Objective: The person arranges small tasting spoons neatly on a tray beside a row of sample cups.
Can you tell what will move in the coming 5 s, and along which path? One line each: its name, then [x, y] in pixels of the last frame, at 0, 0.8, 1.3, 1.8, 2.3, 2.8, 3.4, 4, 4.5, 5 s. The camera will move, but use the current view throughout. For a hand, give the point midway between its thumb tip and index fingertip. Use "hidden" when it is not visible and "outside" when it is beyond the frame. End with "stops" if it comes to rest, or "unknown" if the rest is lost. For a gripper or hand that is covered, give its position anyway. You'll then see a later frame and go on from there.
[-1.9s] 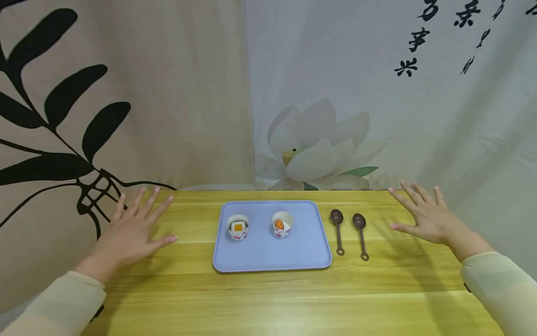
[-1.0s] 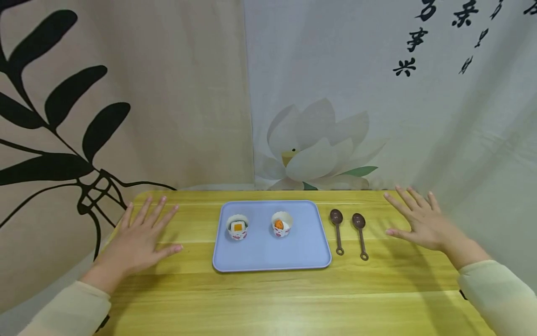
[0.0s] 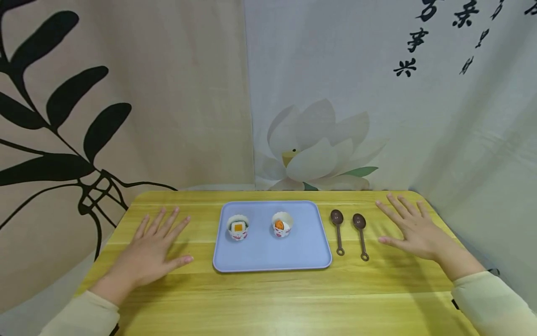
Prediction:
left hand: [186, 235] [199, 243] [206, 247] [211, 249] [218, 250] [222, 248] unknown
right hand: [373, 220] [362, 226] [355, 229] unknown

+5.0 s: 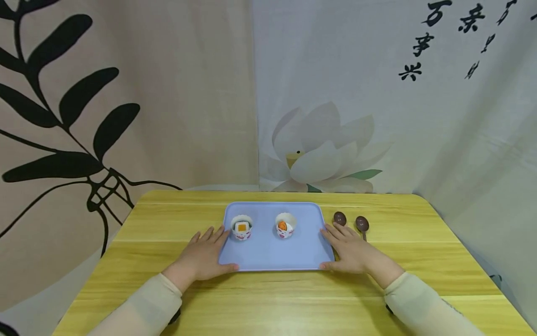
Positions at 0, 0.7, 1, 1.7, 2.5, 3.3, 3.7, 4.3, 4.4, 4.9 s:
right hand: [316, 247] [317, 247] [317, 247] [318, 248] [331, 238] [347, 231] [355, 230] [360, 231] [361, 231] [363, 235]

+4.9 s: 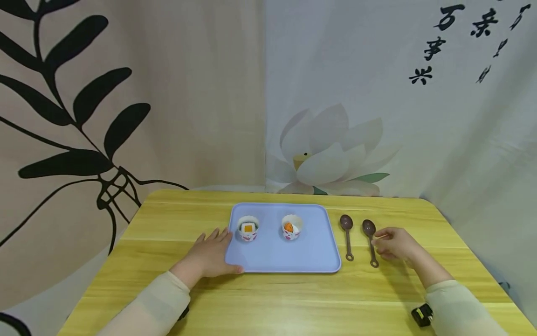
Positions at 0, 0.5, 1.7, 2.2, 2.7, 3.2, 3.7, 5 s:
brown plastic spoon: [371, 242] [371, 242] [371, 242] [370, 242] [374, 237] [371, 231] [363, 228] [331, 234]
right hand: [369, 238] [368, 240] [365, 244] [366, 245] [370, 239] [367, 234] [359, 231] [326, 237]

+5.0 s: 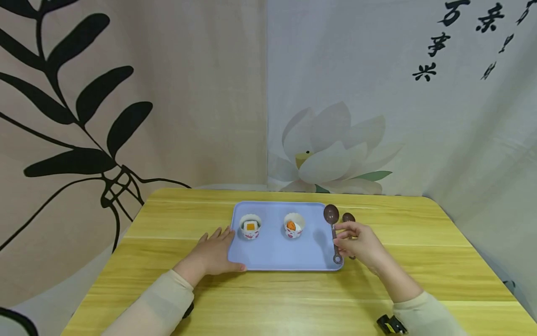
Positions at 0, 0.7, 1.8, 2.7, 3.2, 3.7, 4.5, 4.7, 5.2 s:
brown plastic spoon: [334, 232] [317, 238] [296, 237] [282, 233] [274, 236] stops
right hand: [328, 235] [312, 240] [292, 240] [277, 236] [269, 239] [267, 243] stops

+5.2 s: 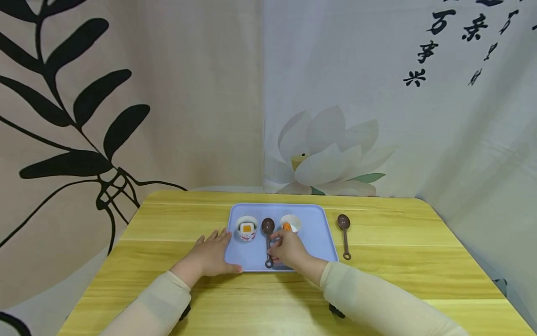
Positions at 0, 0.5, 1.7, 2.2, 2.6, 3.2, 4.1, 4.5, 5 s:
right hand: [264, 246] [264, 245] [270, 244] [273, 243] [278, 241] [298, 229] [334, 224] [339, 224] [342, 226]

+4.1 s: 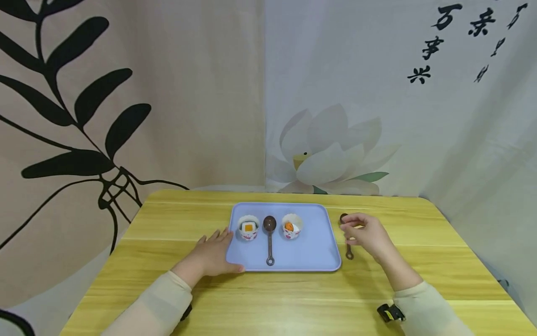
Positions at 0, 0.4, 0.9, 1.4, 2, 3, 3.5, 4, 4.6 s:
right hand: [337, 223] [342, 223] [344, 226] [344, 229] [343, 234] [341, 237] stops

